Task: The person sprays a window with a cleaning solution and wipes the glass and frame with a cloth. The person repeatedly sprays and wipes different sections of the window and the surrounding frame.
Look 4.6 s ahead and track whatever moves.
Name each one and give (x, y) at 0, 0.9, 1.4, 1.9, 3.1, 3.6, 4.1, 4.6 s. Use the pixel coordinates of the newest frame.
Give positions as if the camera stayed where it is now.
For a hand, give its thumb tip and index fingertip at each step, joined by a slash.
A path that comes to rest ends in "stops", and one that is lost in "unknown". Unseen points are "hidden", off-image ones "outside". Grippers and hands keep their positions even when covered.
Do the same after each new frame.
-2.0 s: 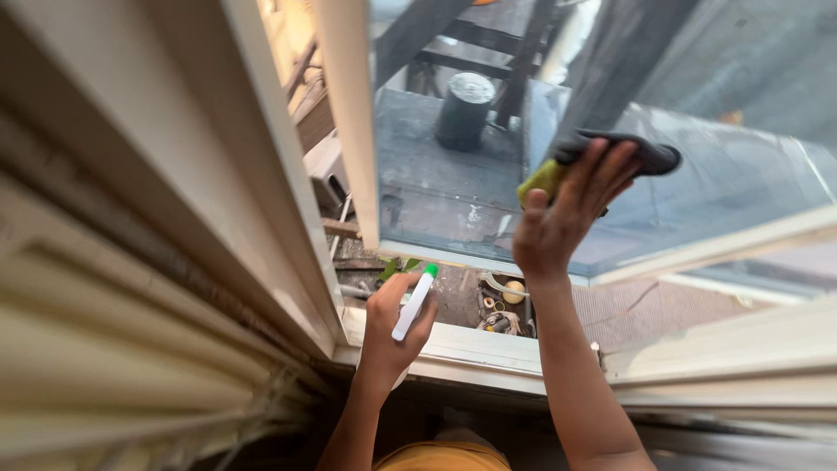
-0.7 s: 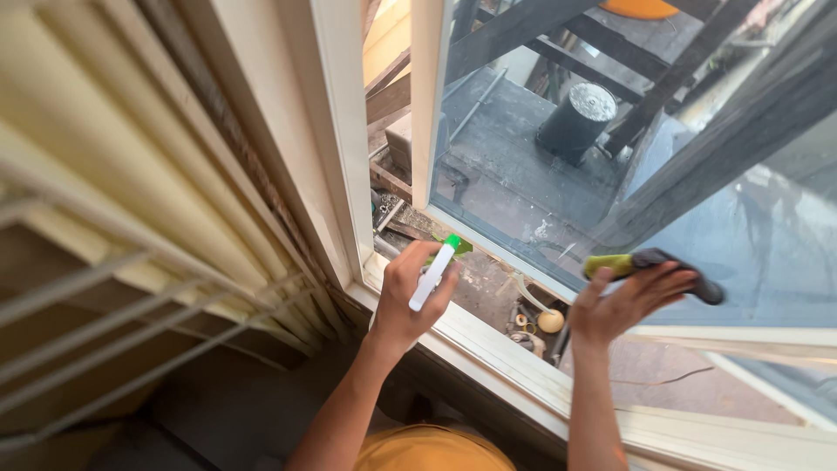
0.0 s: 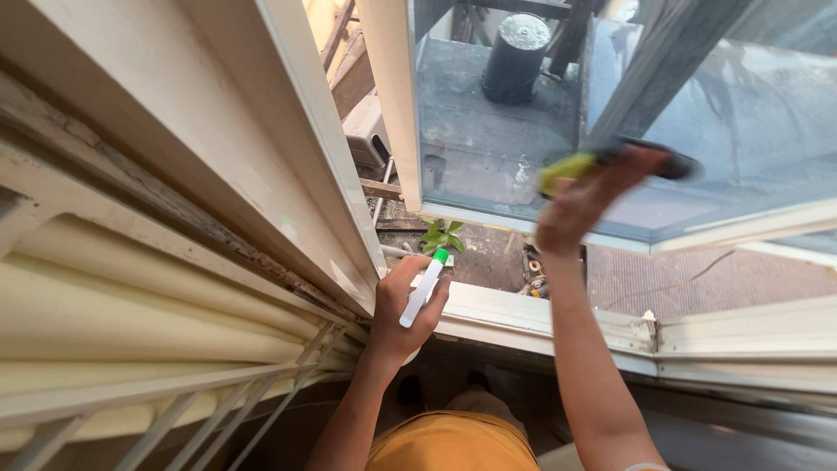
white spray bottle with green nozzle: (418, 304) (375, 316) (358, 342) (424, 349) (699, 259) (704, 211) (704, 218) (679, 230)
yellow and dark gray cloth: (615, 161) (559, 134) (594, 153) (592, 185) (826, 238) outside (793, 212) outside
left hand: (445, 277)/(438, 268) (403, 297)/(398, 280) (386, 317)/(380, 304) (451, 318)/(444, 310) (733, 255)/(736, 226) (740, 225)/(748, 207) (738, 237)/(749, 225) (711, 251)/(722, 244)
right hand: (562, 185)/(616, 160) (513, 163)/(557, 127) (570, 174)/(596, 130) (587, 185)/(595, 157) (812, 216)/outside outside (792, 214)/(806, 220) outside

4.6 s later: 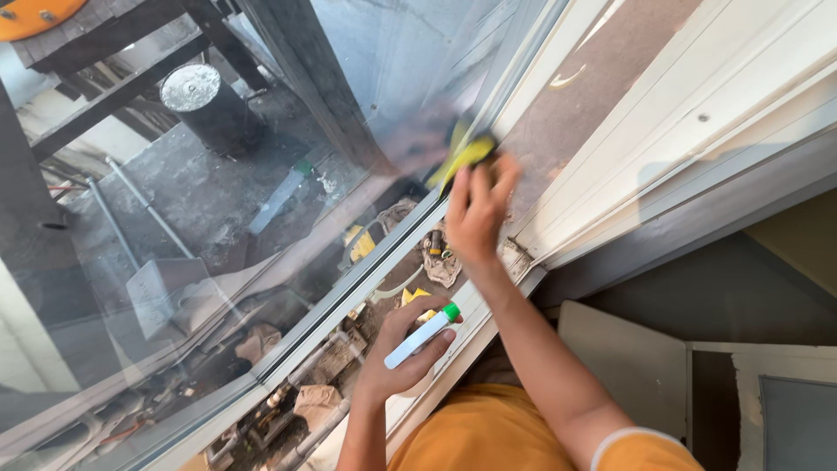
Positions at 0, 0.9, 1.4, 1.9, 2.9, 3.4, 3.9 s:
white spray bottle with green nozzle: (415, 351) (419, 361) (405, 367) (419, 361) (380, 336) (349, 359) (351, 358)
yellow and dark gray cloth: (468, 157) (517, 178) (466, 201) (526, 104) (428, 209) stops
left hand: (450, 333)/(450, 306) (454, 339)/(454, 322) (436, 344)/(436, 327) (451, 339)/(453, 326) (398, 306)/(383, 296) (368, 328)/(359, 319) (370, 329)/(362, 322)
right hand: (460, 169)/(464, 159) (520, 179)/(523, 167) (460, 209)/(460, 202) (510, 112)/(521, 117) (444, 220)/(442, 199) (427, 225)/(433, 190) (437, 218)/(442, 188)

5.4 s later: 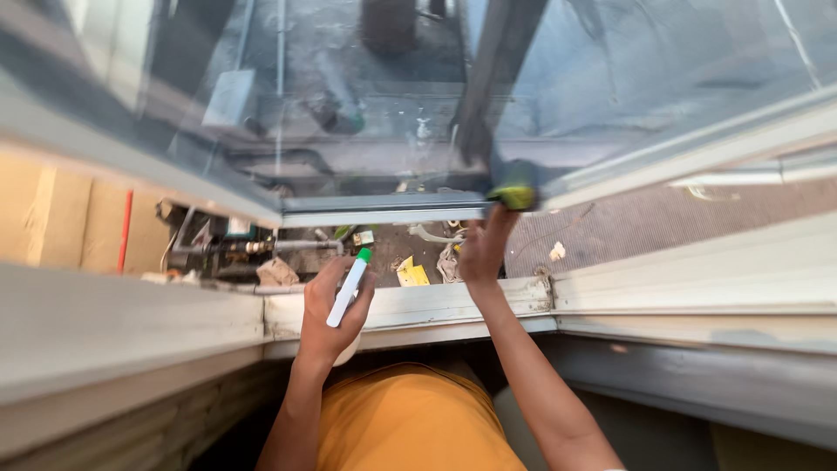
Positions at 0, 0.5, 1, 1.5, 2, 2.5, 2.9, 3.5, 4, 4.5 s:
white spray bottle with green nozzle: (347, 304) (315, 408) (317, 441) (281, 446) outside outside outside outside outside outside
yellow and dark gray cloth: (514, 192) (483, 212) (423, 226) (371, 245) (360, 269) (288, 281) (383, 267) (479, 206) (566, 273) (368, 248)
left hand: (372, 277)/(365, 267) (330, 371)/(325, 361) (325, 402)/(319, 392) (293, 410)/(290, 404) (224, 442)/(225, 434) outside outside (261, 469)/(245, 447) outside/(244, 458) outside
right hand: (465, 214)/(490, 186) (449, 234)/(467, 203) (427, 251)/(423, 248) (376, 245)/(379, 253) (372, 266)/(374, 243) (355, 296)/(310, 263) (379, 306)/(405, 243) (436, 227)/(467, 216) (482, 287)/(569, 263) (320, 281)/(307, 257)

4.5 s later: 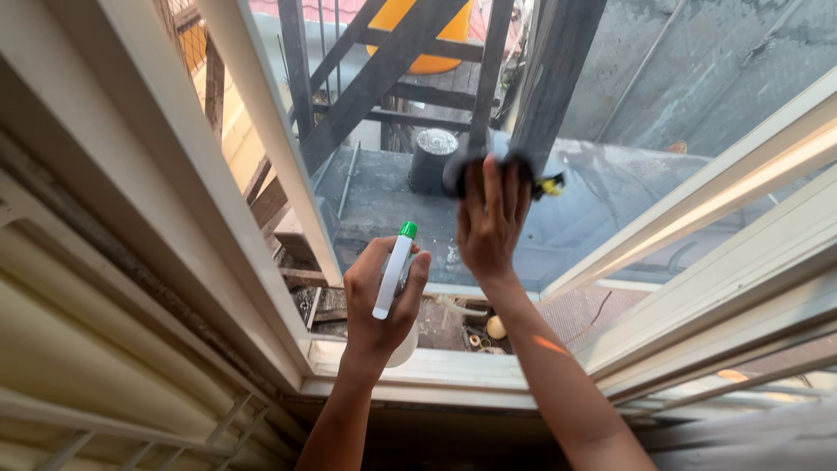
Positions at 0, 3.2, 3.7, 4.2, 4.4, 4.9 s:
white spray bottle with green nozzle: (395, 294) outside outside hidden hidden hidden
yellow and dark gray cloth: (497, 177) hidden outside hidden hidden hidden
left hand: (425, 253)/(413, 249) (233, 435)/(232, 427) outside unknown

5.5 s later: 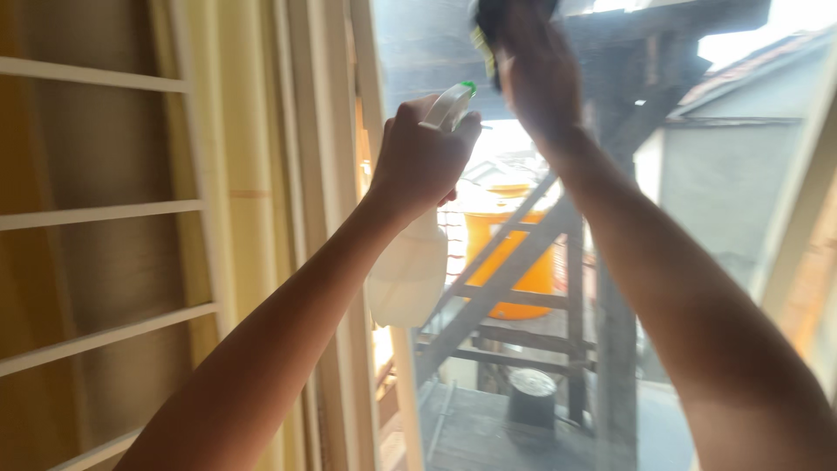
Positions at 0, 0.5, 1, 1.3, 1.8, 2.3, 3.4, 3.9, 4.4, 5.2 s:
white spray bottle with green nozzle: (416, 229) (519, 180) (416, 186) (362, 198) (399, 256) (474, 253) (498, 304) (469, 345) (462, 356) (471, 356)
yellow and dark gray cloth: (507, 26) outside (516, 20) (482, 77) (459, 55) (676, 65) (655, 120) (532, 150) (491, 190) hidden
left hand: (476, 111)/(469, 122) (598, 47)/(546, 37) (451, 44)/(417, 47) (386, 83)/(375, 84) (434, 152)/(424, 168) (518, 158)/(509, 162) (523, 232)/(503, 206) (483, 280)/(480, 269) (479, 286)/(475, 275) (490, 281)/(487, 277)
right hand: (506, 45)/(502, 26) outside (508, 8)/(516, 3) (477, 106)/(467, 68) (444, 59)/(442, 64) (677, 66)/(678, 56) (641, 135)/(644, 112) (536, 149)/(541, 155) (504, 203)/(494, 178) unknown

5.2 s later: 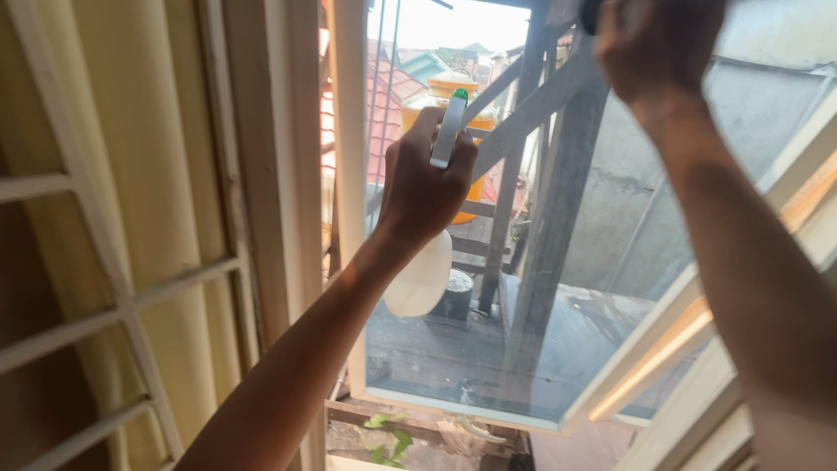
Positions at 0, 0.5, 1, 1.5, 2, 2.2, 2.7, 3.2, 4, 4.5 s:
white spray bottle with green nozzle: (424, 229) (506, 265) (580, 286) (551, 324) (498, 354) (475, 395) (472, 377) (455, 322) (377, 401) (402, 392)
yellow and dark gray cloth: hidden hidden (793, 119) (790, 189) (653, 298) (703, 257) (641, 309) (656, 286) (567, 261) (472, 249)
left hand: (467, 135)/(463, 130) (561, 191)/(558, 181) (634, 231)/(633, 226) (598, 284)/(599, 275) (530, 321)/(532, 316) (509, 355)/(511, 351) (501, 339)/(501, 331) (487, 279)/(477, 270) (402, 350)/(396, 341) (426, 345)/(425, 336)

